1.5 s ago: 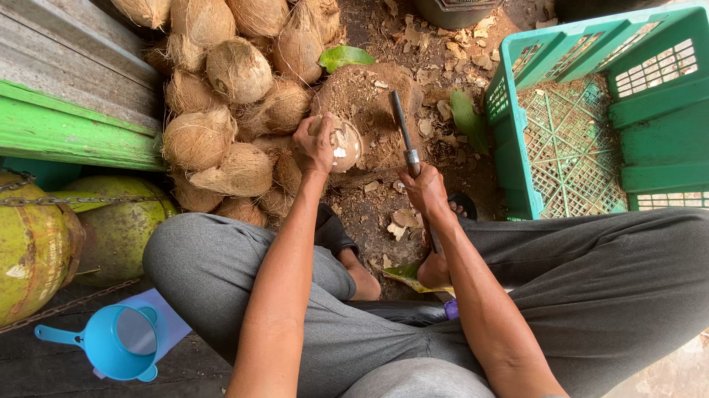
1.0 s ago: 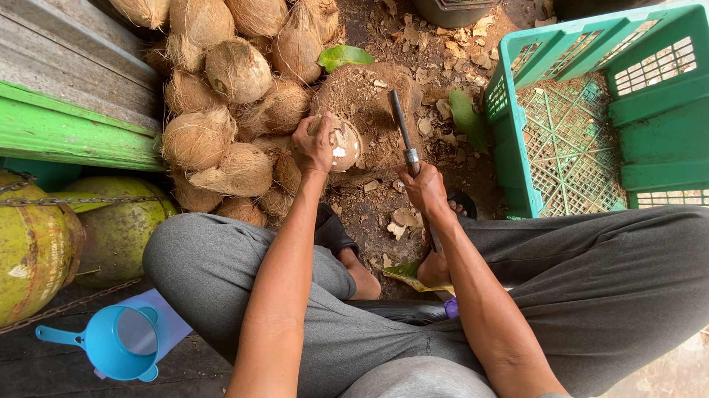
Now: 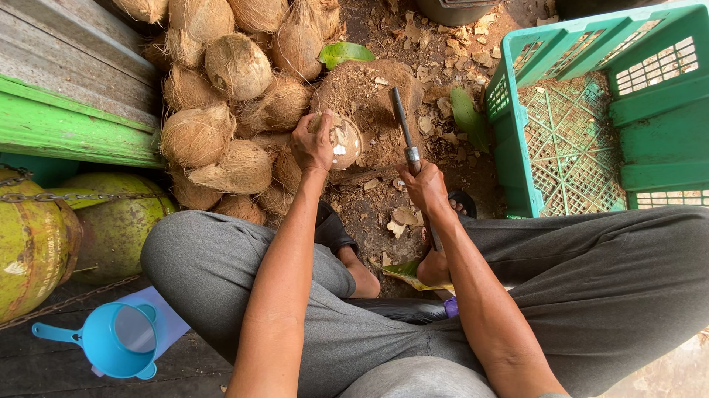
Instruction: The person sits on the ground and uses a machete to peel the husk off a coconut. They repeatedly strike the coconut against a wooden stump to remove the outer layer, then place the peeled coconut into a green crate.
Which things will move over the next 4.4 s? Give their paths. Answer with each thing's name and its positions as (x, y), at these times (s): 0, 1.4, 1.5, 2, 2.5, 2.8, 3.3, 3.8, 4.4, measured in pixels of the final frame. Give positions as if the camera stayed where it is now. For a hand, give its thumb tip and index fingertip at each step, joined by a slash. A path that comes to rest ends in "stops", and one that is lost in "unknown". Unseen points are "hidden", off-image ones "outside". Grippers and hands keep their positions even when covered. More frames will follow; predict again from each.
machete with wooden handle: (412, 156) (385, 166) (382, 159) (390, 159) (385, 168) (386, 165) (392, 152) (392, 156) (391, 163)
right hand: (400, 167)/(408, 181) (372, 169)/(379, 178) (370, 172)/(377, 189) (375, 171)/(384, 186) (372, 183)/(389, 201) (370, 175)/(388, 194) (374, 164)/(384, 183) (376, 165)/(388, 186) (379, 170)/(392, 188)

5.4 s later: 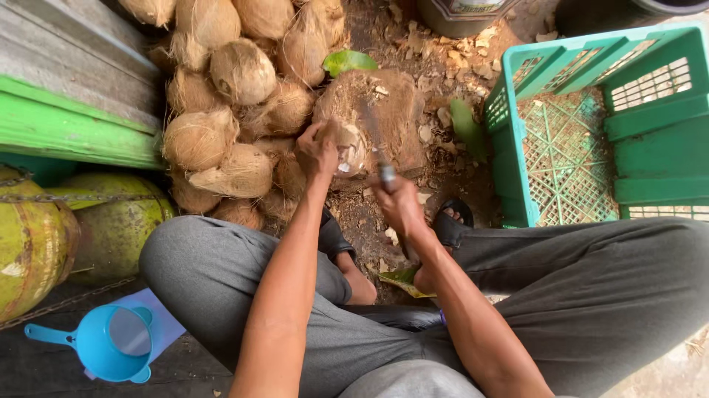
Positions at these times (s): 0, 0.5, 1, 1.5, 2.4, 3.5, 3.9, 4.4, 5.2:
machete with wooden handle: (385, 174) (390, 178) (392, 167) (390, 180) (380, 181) (384, 179) (393, 176) (394, 163) (399, 164)
left hand: (328, 119)/(327, 128) (327, 119)/(323, 130) (316, 120)/(324, 140) (321, 125)/(324, 150) (322, 128)/(316, 135) (329, 144)/(314, 140) (326, 143)/(318, 138) (327, 142)/(314, 142) (315, 129)/(322, 136)
right hand: (380, 181)/(377, 188) (377, 187)/(388, 205) (375, 185)/(375, 198) (375, 186)/(379, 204) (369, 192)/(381, 208) (367, 197)/(379, 210) (375, 180)/(381, 198) (376, 173)/(382, 191) (384, 174)/(396, 193)

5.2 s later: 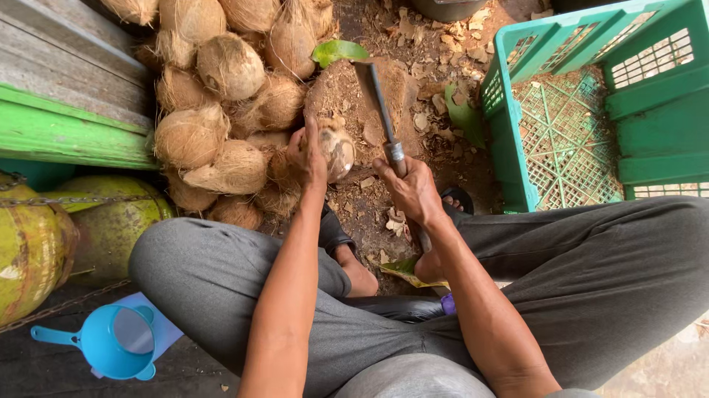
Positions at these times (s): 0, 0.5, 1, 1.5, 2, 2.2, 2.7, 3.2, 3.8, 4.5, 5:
partly shelled coconut: (329, 154) (334, 143) (328, 144) (334, 137) (327, 149) (328, 147) (325, 159) (324, 146) (327, 155) (326, 143) (329, 148)
machete with wooden handle: (394, 154) (391, 160) (373, 165) (394, 152) (377, 165) (391, 154) (375, 175) (369, 173) (372, 175) (374, 170) (378, 169)
left hand: (308, 120)/(316, 126) (312, 108)/(320, 129) (313, 106)/(320, 122) (316, 117)/(319, 132) (311, 117)/(314, 130) (312, 119)/(318, 134) (306, 128)/(309, 130) (312, 128)/(311, 127) (317, 123)/(313, 128) (306, 128)/(312, 137) (317, 120)/(309, 136)
right hand: (380, 164)/(392, 183) (375, 166)/(370, 175) (361, 178)/(374, 194) (372, 174)/(371, 184) (365, 178)/(377, 195) (372, 168)/(382, 189) (360, 189)/(375, 204) (362, 191)/(370, 204) (356, 186)/(374, 203) (365, 191)/(377, 200) (366, 186)/(382, 199)

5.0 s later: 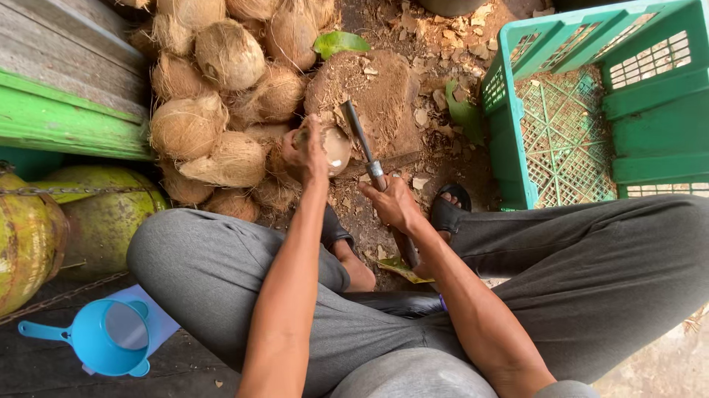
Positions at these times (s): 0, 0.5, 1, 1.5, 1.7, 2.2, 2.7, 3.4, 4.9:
machete with wooden handle: (374, 170) (376, 167) (374, 165) (366, 161) (369, 166) (368, 165) (369, 173) (379, 170) (389, 168)
left hand: (313, 120)/(306, 136) (307, 114)/(311, 129) (313, 115)/(311, 129) (315, 114)/(313, 129) (313, 112)/(310, 121) (309, 111)/(314, 129) (299, 118)/(305, 131) (303, 112)/(307, 120) (315, 124)/(289, 144)
right hand: (362, 187)/(378, 201) (361, 178)/(376, 197) (360, 180)/(374, 195) (354, 173)/(373, 189) (358, 175)/(372, 190) (360, 170)/(374, 184) (358, 184)/(370, 200) (364, 180)/(380, 199) (376, 182)/(387, 191)

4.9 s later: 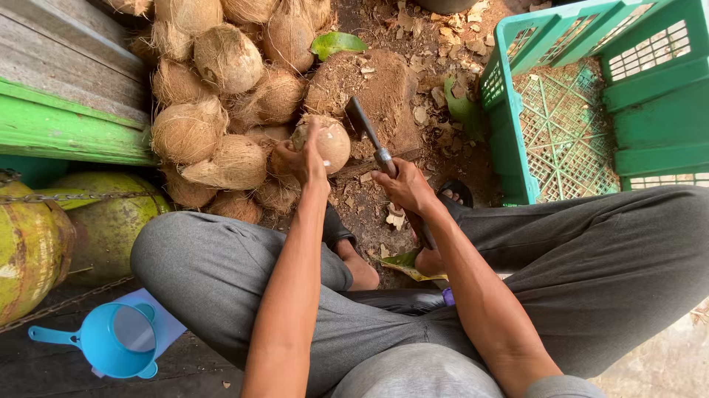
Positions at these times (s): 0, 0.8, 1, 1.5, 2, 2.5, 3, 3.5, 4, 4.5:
partly shelled coconut: (322, 145) (328, 131) (330, 128) (330, 129) (331, 129) (328, 133) (328, 131) (327, 128) (326, 133) (331, 127)
machete with wooden handle: (384, 159) (386, 141) (383, 146) (372, 150) (381, 143) (375, 155) (382, 144) (385, 141) (385, 142) (382, 147)
left hand: (311, 119)/(287, 140) (309, 100)/(316, 115) (314, 100)/(317, 116) (313, 97)/(318, 108) (316, 103)/(321, 115) (300, 108)/(310, 119) (306, 100)/(311, 113) (307, 101)/(300, 106) (315, 101)/(313, 119) (315, 101)/(316, 116)
right hand: (372, 173)/(384, 181) (375, 154)/(386, 169) (371, 154)/(378, 171) (363, 162)/(377, 180) (366, 155)/(376, 171) (362, 168)/(376, 183) (368, 155)/(375, 171) (368, 153)/(368, 166) (371, 156)/(385, 171) (368, 158)/(381, 175)

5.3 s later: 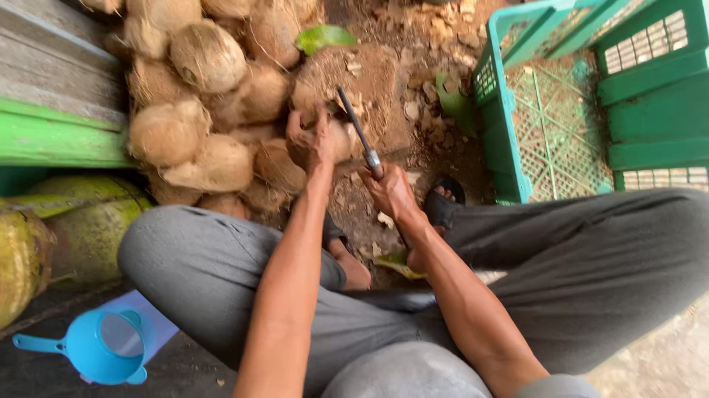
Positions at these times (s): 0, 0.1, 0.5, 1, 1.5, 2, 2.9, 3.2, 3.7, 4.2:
machete with wooden handle: (372, 159) (378, 159) (378, 168) (370, 156) (381, 147) (384, 148) (369, 168) (385, 147) (374, 154) (364, 159)
left hand: (316, 105)/(311, 111) (318, 100)/(312, 110) (299, 98)/(298, 110) (304, 93)/(304, 109) (304, 100)/(308, 114) (303, 108)/(302, 118) (306, 109)/(306, 118) (301, 111)/(305, 122) (303, 115)/(299, 112) (301, 116)/(297, 115)
right hand: (360, 170)/(377, 189) (367, 172)/(377, 189) (361, 184)/(386, 195) (357, 169)/(356, 177) (365, 160)/(369, 173) (365, 160)/(373, 179) (355, 176)/(372, 189) (368, 158)/(377, 180) (357, 168)/(373, 181) (354, 177)/(364, 189)

